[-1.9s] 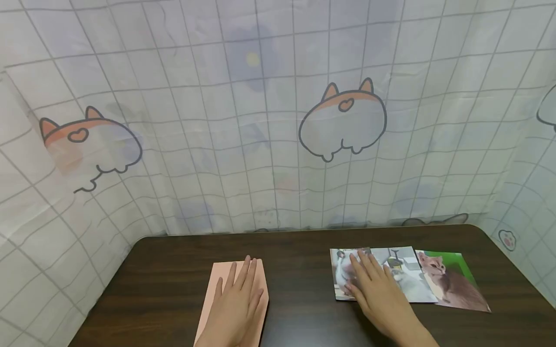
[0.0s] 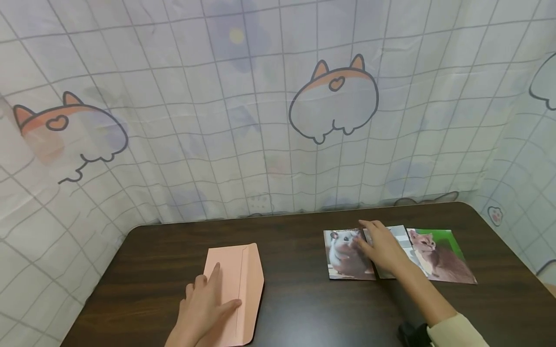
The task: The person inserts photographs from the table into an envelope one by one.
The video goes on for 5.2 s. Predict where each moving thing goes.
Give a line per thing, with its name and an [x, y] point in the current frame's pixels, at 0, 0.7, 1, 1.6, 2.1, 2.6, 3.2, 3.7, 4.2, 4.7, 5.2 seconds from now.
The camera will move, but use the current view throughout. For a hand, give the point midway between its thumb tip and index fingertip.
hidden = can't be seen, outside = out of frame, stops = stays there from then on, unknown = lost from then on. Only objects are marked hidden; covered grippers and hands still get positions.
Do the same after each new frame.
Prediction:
pink envelope: [231, 291] [231, 291] [231, 291] [231, 291] [233, 289] [232, 287] [231, 289] [232, 285] [233, 279] [237, 272] [238, 265]
left hand: [232, 278] [230, 284] [225, 284] [223, 286] [225, 284] [225, 283] [223, 286] [224, 281] [225, 274] [227, 267] [228, 261]

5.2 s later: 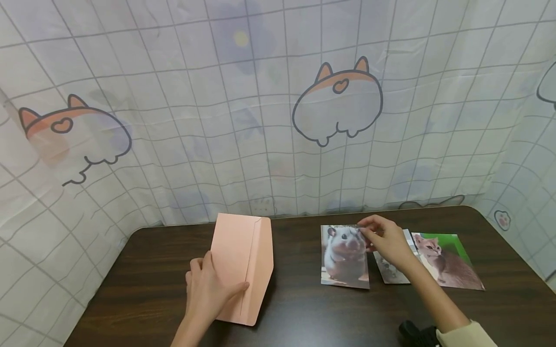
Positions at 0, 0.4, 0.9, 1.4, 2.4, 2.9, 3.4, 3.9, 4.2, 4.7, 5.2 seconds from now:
pink envelope: [241, 268] [241, 265] [246, 260] [247, 251] [261, 239] [268, 238] [275, 241] [278, 244] [281, 243] [284, 245] [286, 245]
hamster photograph: [345, 255] [342, 255] [338, 252] [332, 251] [328, 248] [326, 248] [323, 250] [322, 250] [322, 252] [320, 255] [318, 257]
left hand: [231, 264] [232, 261] [236, 256] [237, 247] [250, 237] [258, 237] [264, 239] [268, 240] [270, 240] [273, 242] [275, 241]
right hand: [356, 226] [355, 224] [352, 221] [347, 220] [345, 218] [344, 217] [340, 219] [340, 220] [339, 221] [337, 223] [335, 225]

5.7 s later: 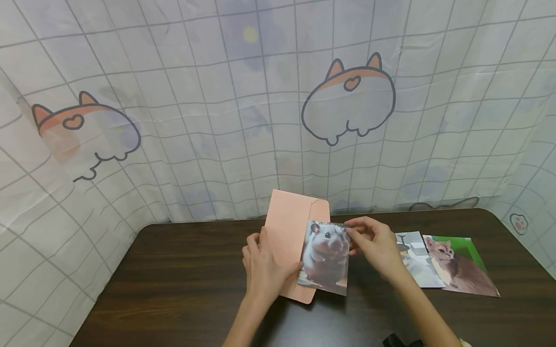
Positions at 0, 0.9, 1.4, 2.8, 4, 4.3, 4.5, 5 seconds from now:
pink envelope: [294, 246] [299, 245] [303, 246] [309, 245] [317, 248] [321, 249] stops
left hand: [284, 241] [289, 242] [291, 243] [293, 242] [298, 245] [301, 246] stops

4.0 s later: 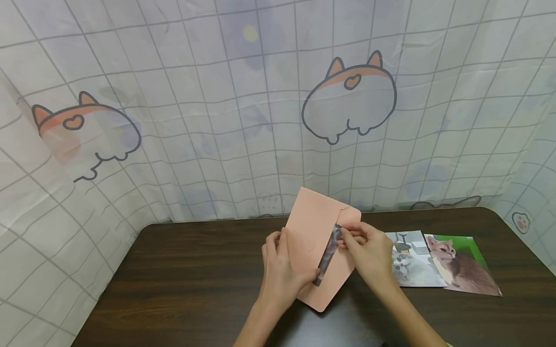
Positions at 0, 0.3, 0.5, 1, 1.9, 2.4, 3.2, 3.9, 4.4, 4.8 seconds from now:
pink envelope: [318, 248] [321, 249] [323, 248] [323, 248] [325, 239] [326, 239] [318, 240] [308, 239] stops
hamster photograph: [328, 254] [330, 254] [331, 253] [331, 255] [330, 254] [329, 255] [325, 249] [315, 245] stops
left hand: [299, 245] [301, 245] [303, 246] [303, 246] [296, 252] [294, 253] [291, 254] [283, 253] stops
right hand: [338, 227] [338, 226] [339, 225] [338, 224] [343, 222] [345, 220] [348, 217] [356, 214] [360, 215] [366, 213]

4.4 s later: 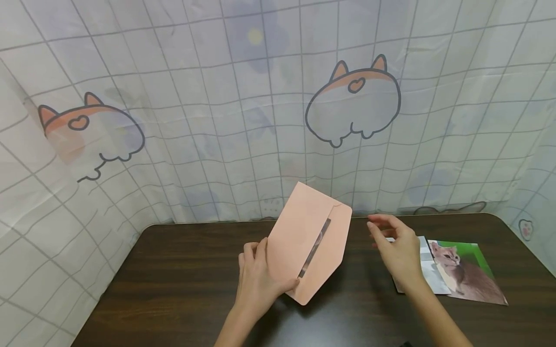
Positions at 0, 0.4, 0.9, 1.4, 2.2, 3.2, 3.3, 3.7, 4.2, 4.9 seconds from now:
right hand: [364, 219] [369, 217] [382, 215] [394, 215] [409, 219] [416, 228] [416, 229] [418, 233] stops

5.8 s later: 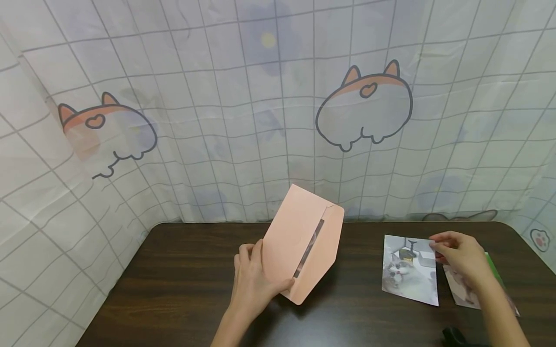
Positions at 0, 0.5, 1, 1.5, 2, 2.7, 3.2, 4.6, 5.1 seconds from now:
pink envelope: [301, 243] [297, 241] [294, 240] [293, 240] [293, 240] [295, 242] [299, 242] [311, 247] [313, 248]
hamster photograph: [309, 248] [306, 246] [303, 245] [301, 245] [301, 245] [303, 247] [307, 248] [319, 256] [318, 260]
gray and white cat photograph: [410, 270] [403, 266] [396, 263] [391, 262] [386, 259] [376, 258] [371, 260] [357, 270] [355, 273]
right hand: [426, 239] [420, 237] [416, 235] [412, 235] [407, 234] [399, 232] [393, 233] [378, 238] [375, 239]

